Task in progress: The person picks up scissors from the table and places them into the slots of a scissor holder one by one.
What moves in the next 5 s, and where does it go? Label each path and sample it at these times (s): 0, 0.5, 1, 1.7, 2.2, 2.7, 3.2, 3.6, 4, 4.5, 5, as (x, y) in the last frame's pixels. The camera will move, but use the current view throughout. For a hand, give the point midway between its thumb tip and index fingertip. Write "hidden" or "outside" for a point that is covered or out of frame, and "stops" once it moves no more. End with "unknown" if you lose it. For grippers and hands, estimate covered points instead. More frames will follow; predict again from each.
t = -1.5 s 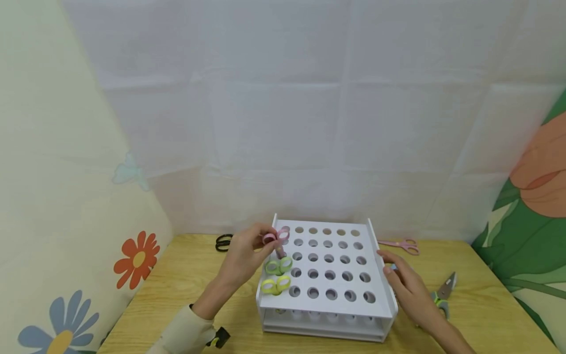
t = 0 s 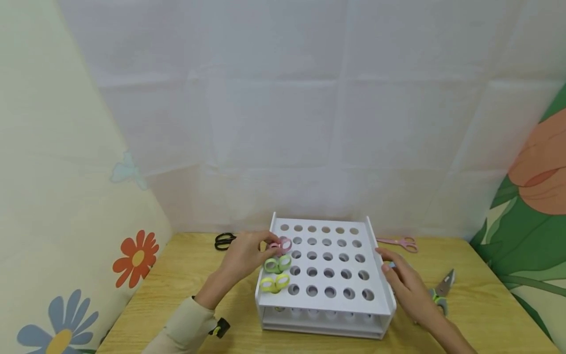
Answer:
left hand: (272, 249) (272, 248) (261, 236) (241, 228) (233, 227) (226, 228) (220, 234) (216, 241) (215, 243) (215, 241) (213, 233)

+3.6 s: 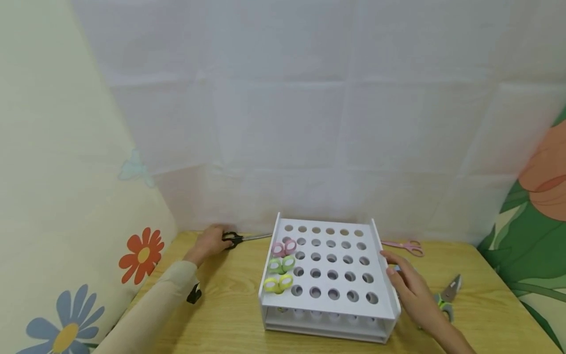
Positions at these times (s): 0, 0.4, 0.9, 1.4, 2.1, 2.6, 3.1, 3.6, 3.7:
black-handled scissors: (241, 238) (240, 238) (240, 243) (238, 238) (238, 236) (236, 244) hidden hidden (265, 274)
left hand: (220, 239) (220, 242) (219, 240) (217, 232) (222, 219) (229, 213) (234, 213) (249, 208) (253, 205)

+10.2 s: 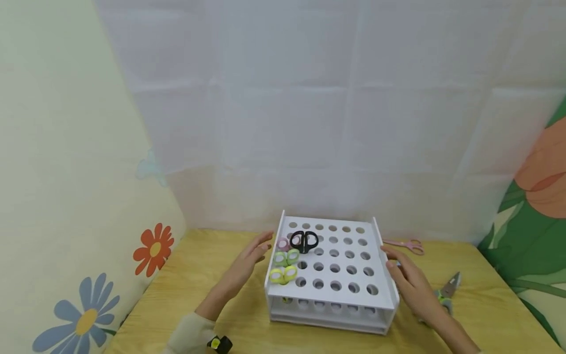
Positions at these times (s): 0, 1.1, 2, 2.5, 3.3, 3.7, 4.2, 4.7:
right hand: (376, 254) (377, 252) (377, 253) (376, 254) (374, 255) (376, 252) (386, 264) (403, 289)

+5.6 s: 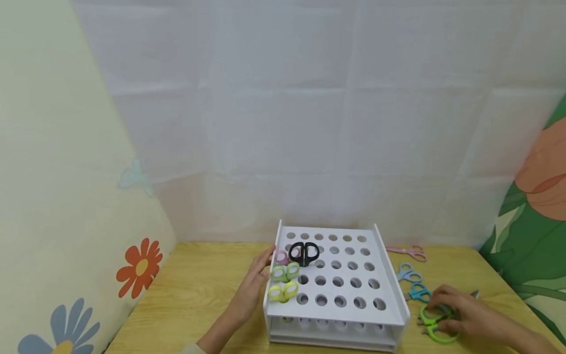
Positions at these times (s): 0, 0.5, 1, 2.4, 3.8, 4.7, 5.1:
large green and gray kitchen scissors: (451, 315) (457, 322) (460, 325) (455, 325) (454, 299) (445, 243) (401, 232)
right hand: (422, 318) (425, 317) (424, 317) (433, 320) (426, 273) (431, 216) (392, 206)

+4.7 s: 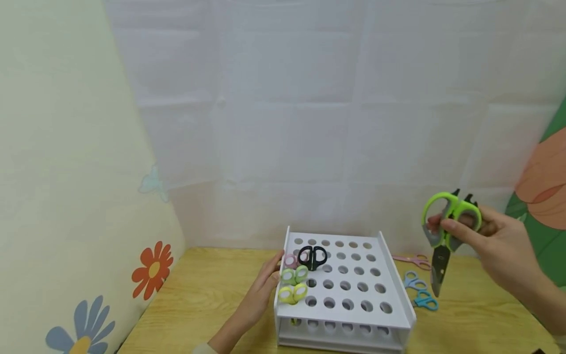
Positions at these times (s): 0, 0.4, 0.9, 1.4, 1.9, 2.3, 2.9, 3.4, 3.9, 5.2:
large green and gray kitchen scissors: (447, 237) (407, 227) (375, 223) (365, 235) (364, 249) (361, 257) stops
right hand: (435, 220) (397, 210) (362, 206) (354, 222) (351, 240) (347, 250) (346, 253) (345, 258) (356, 251) (389, 244)

